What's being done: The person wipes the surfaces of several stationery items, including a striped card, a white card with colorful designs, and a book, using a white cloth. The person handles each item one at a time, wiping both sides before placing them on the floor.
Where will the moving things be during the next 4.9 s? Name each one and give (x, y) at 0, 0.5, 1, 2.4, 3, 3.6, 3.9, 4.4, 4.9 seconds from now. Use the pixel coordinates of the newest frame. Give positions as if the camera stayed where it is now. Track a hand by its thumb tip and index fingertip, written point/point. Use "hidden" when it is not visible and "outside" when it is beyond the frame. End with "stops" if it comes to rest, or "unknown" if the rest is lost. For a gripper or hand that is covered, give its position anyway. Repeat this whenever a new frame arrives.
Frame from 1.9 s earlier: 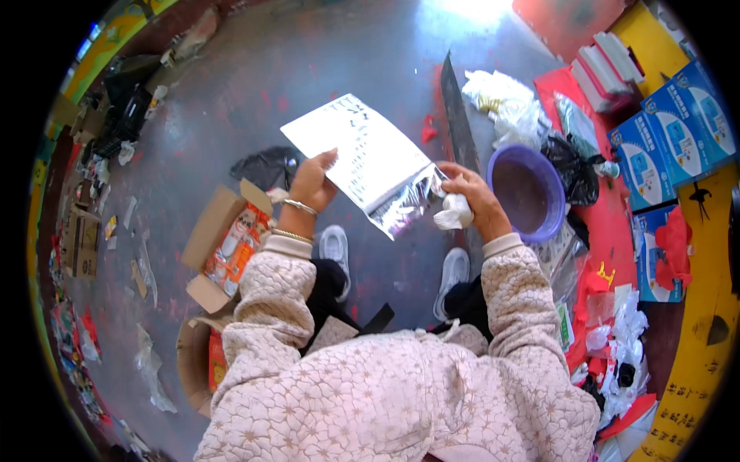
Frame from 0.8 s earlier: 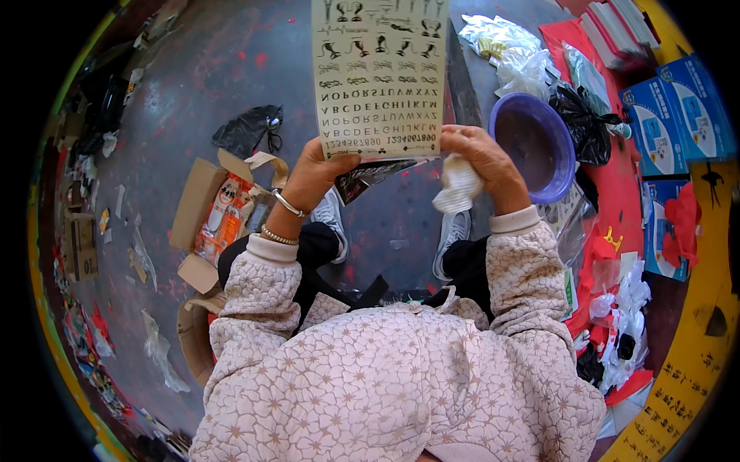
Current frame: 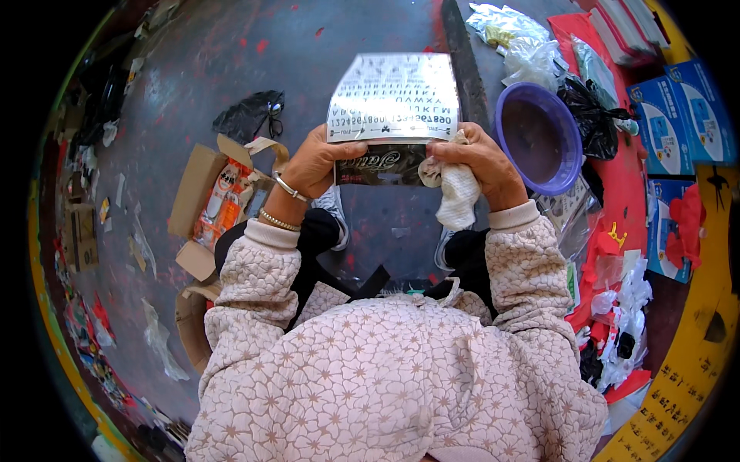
temporary tattoo sheet in clear sleeve with black header: (392, 112) (389, 97) (382, 111) (340, 107) (360, 108) (377, 95) (407, 83) (357, 94) (373, 83)
white wiping cloth: (454, 191) (453, 191) (464, 168) (491, 92) (431, 173) (445, 171) (438, 147) (406, 178) (377, 129)
left hand: (363, 145)/(368, 125) (353, 130)/(373, 129) (350, 138)/(375, 135) (360, 139)/(372, 125) (365, 147)/(367, 132) (361, 139)/(368, 129) (295, 110)/(366, 101) (349, 114)/(378, 109) (350, 112)/(380, 105)
right hand: (435, 149)/(423, 138) (436, 150)/(423, 142) (441, 133)/(435, 133) (510, 77)/(509, 81) (426, 133)/(436, 132) (434, 123)/(428, 129) (447, 105)/(440, 106) (408, 135)/(402, 140) (380, 138)/(383, 135)

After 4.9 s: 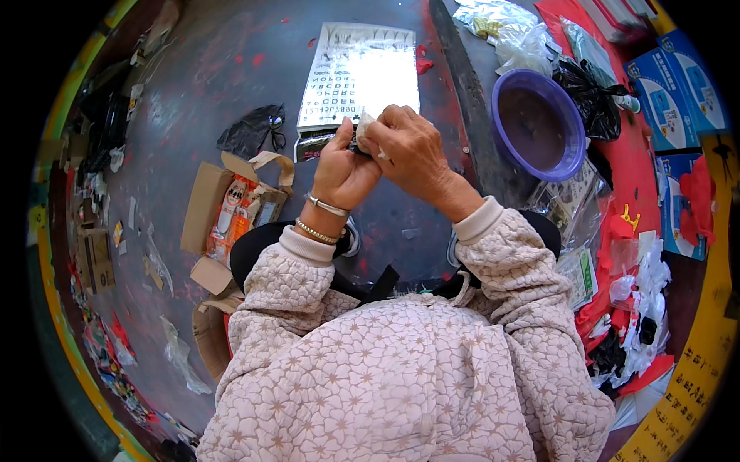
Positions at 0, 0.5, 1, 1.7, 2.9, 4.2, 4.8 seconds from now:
temporary tattoo sheet in clear sleeve with black header: (361, 87) (356, 85) (396, 125) (362, 100) (406, 103) (366, 103) (373, 106)
white wiping cloth: (369, 132) (418, 98) (450, 130) (496, 101) (466, 167) (428, 145) (371, 134)
left hand: (342, 118)/(371, 108) (344, 114)/(372, 103) (375, 134)/(378, 126) (339, 126)/(348, 115) (350, 122)/(366, 114) (342, 133)/(365, 117) (327, 119)/(367, 106)
right hand: (373, 140)/(375, 136) (427, 105)/(431, 103) (472, 94)/(460, 103) (519, 68)/(509, 86) (449, 138)/(441, 140) (434, 128)/(447, 129) (386, 168)/(366, 144)

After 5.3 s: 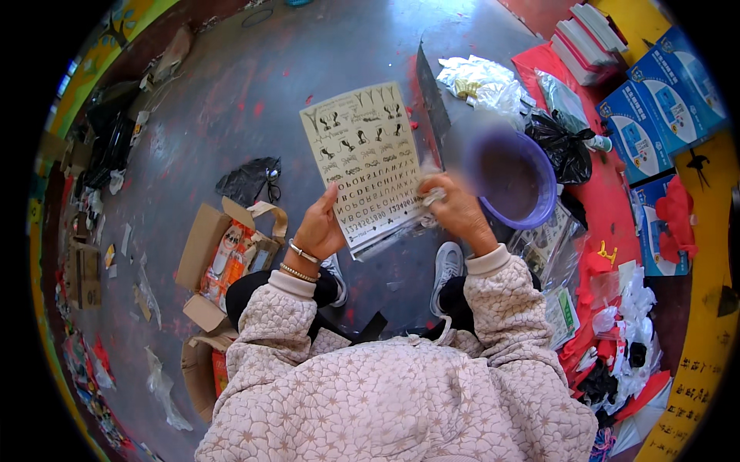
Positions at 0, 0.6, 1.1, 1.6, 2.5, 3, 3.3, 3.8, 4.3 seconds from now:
temporary tattoo sheet in clear sleeve with black header: (367, 167) (401, 194) (383, 207) (393, 235) (380, 226) (385, 224) (392, 248) (372, 181) (387, 187)
white wiping cloth: (431, 194) (436, 195) (441, 195) (350, 189) (428, 161) (452, 218) (456, 223) (454, 207) (461, 209)
left hand: (333, 183)/(363, 178) (351, 197)/(379, 198) (344, 197)/(369, 190) (364, 238)/(379, 206) (335, 189)/(370, 189) (339, 188)/(371, 192) (364, 202)/(398, 208) (346, 207)/(337, 178) (320, 189)/(335, 185)
right hand: (430, 199)/(424, 192) (431, 174)/(422, 170) (436, 161)/(430, 173) (369, 194)/(365, 189) (432, 176)/(432, 174) (433, 174)/(432, 150) (435, 174)/(429, 167) (444, 166)/(439, 162) (453, 166)/(448, 163)

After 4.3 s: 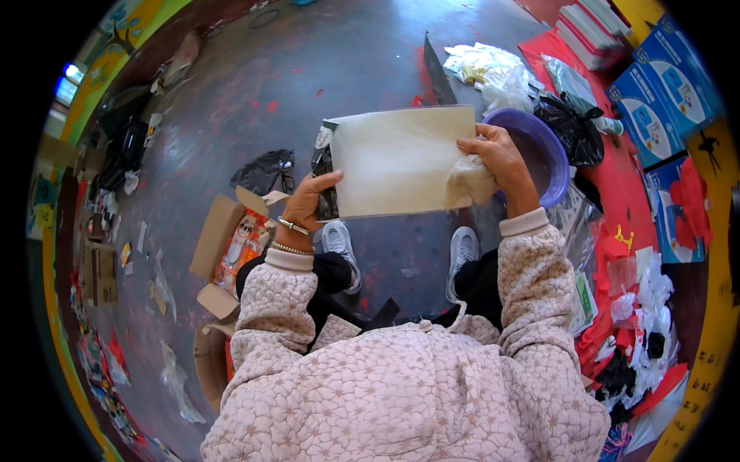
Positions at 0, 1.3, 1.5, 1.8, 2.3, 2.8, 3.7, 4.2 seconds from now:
temporary tattoo sheet in clear sleeve with black header: (395, 162) (414, 213) (399, 199) (406, 213) (385, 161) (366, 109) (585, 284) (620, 323)
white wiping cloth: (469, 179) (421, 140) (459, 131) (379, 151) (372, 200) (607, 312) (556, 355) (556, 355)
left hand: (328, 165)/(344, 162) (372, 197)/(385, 195) (348, 167)/(373, 172) (363, 166)/(387, 171) (326, 149)/(346, 150) (285, 127)/(307, 113) (569, 261)/(574, 258) (554, 280)/(547, 252)
right hand: (460, 140)/(456, 138) (424, 122)/(425, 123) (461, 108)/(460, 109) (384, 152)/(384, 145) (376, 220)/(372, 218) (612, 300)/(613, 296) (589, 324)/(583, 298) (598, 327)/(600, 321)

